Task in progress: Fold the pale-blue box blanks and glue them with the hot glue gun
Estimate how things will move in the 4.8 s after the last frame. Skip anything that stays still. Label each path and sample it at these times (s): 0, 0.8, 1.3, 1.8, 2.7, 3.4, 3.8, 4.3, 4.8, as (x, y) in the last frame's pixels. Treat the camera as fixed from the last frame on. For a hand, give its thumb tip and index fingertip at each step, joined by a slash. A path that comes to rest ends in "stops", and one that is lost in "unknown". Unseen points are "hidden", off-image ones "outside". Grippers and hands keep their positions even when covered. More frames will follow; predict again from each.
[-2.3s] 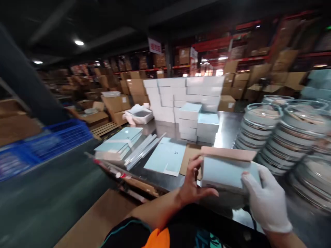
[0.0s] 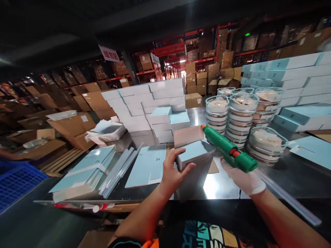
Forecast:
pale-blue cardboard box: (194, 157) (193, 175) (203, 174) (200, 176) (178, 130) (263, 147) (210, 153) (202, 170) (193, 168)
green hot glue gun: hidden (218, 165) (211, 162) (211, 162) (211, 162) (211, 162) (211, 162) (211, 162) hidden
lidded glass food container: (268, 141) (268, 141) (268, 141) (268, 141) (272, 142) (237, 150) (220, 154) (198, 159) hidden
left hand: (193, 161)/(185, 151) (179, 153)/(175, 148) (194, 163)/(190, 154) (193, 172)/(197, 165) (178, 150)/(176, 146) (235, 161)/(236, 158) (196, 173)/(185, 154) (194, 194)/(187, 177) (187, 177)/(184, 165)

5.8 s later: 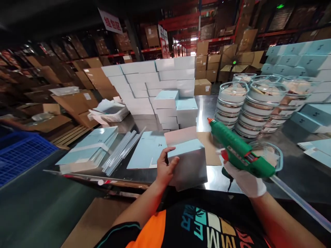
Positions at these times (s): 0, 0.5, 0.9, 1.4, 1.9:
pale-blue cardboard box: (186, 160) (197, 159) (196, 162) (200, 162) (199, 165)
left hand: (178, 155)/(174, 149) (196, 162)/(189, 152) (187, 155)/(183, 148) (193, 160)/(189, 151) (191, 166)/(193, 161)

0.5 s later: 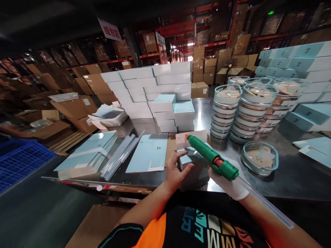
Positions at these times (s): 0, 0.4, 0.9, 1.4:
left hand: (192, 163)/(186, 153) (184, 157)/(180, 150) (189, 161)/(186, 153) (187, 167)/(190, 162)

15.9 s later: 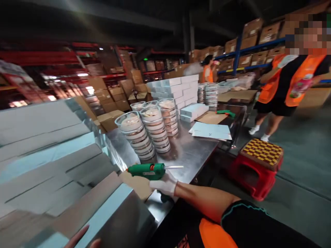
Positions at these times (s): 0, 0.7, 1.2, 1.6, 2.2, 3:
pale-blue cardboard box: hidden hidden hidden hidden (113, 210) (109, 218)
green hot glue gun: (148, 171) (150, 174) (151, 176) (148, 175) (139, 171) (139, 171)

